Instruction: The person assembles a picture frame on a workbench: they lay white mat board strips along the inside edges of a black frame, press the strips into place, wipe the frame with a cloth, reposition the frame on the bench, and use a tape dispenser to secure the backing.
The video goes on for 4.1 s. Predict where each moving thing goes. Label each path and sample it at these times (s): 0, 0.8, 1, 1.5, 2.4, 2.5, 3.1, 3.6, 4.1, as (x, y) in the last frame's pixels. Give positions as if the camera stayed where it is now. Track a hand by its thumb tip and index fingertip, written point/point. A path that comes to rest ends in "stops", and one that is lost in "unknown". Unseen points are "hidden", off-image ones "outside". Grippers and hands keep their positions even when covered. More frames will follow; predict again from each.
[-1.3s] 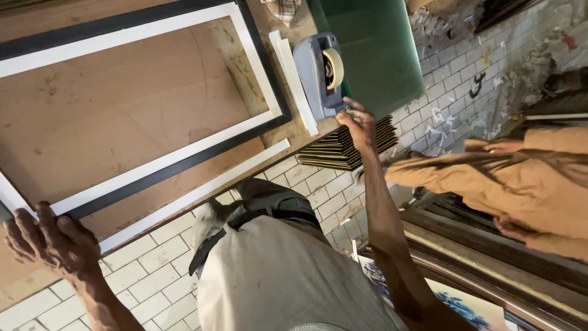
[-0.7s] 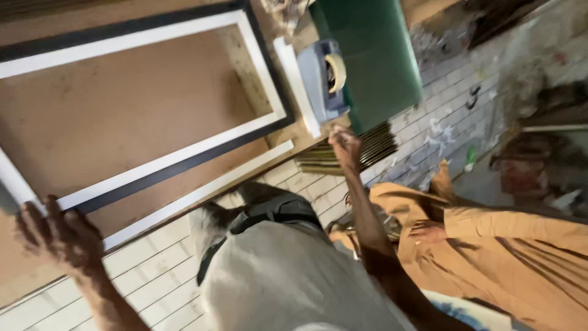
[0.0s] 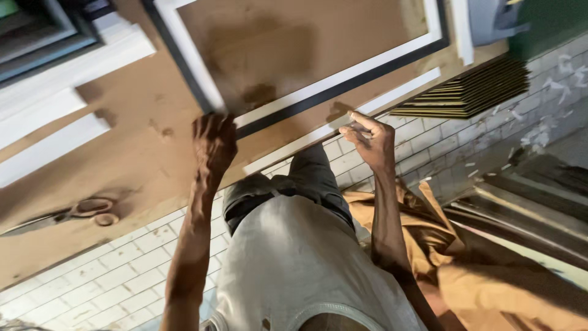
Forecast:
piece of clear adhesive tape: (341, 121) (255, 126) (258, 125) (256, 128) (245, 126) (246, 126) hidden hidden hidden
left hand: (233, 126)/(233, 116) (229, 118)/(234, 119) (224, 117)/(233, 119) (228, 118)/(230, 110) (238, 132)/(234, 106) (238, 132)/(234, 106) (245, 130)/(238, 103) (237, 130)/(232, 100) (246, 141)/(234, 101)
right hand: (344, 130)/(357, 103) (256, 142)/(267, 123) (252, 140)/(265, 124) (251, 141)/(263, 124) (250, 138)/(259, 120) (250, 138)/(259, 119) (256, 152)/(271, 141) (296, 182)/(300, 174) (298, 175)/(301, 168)

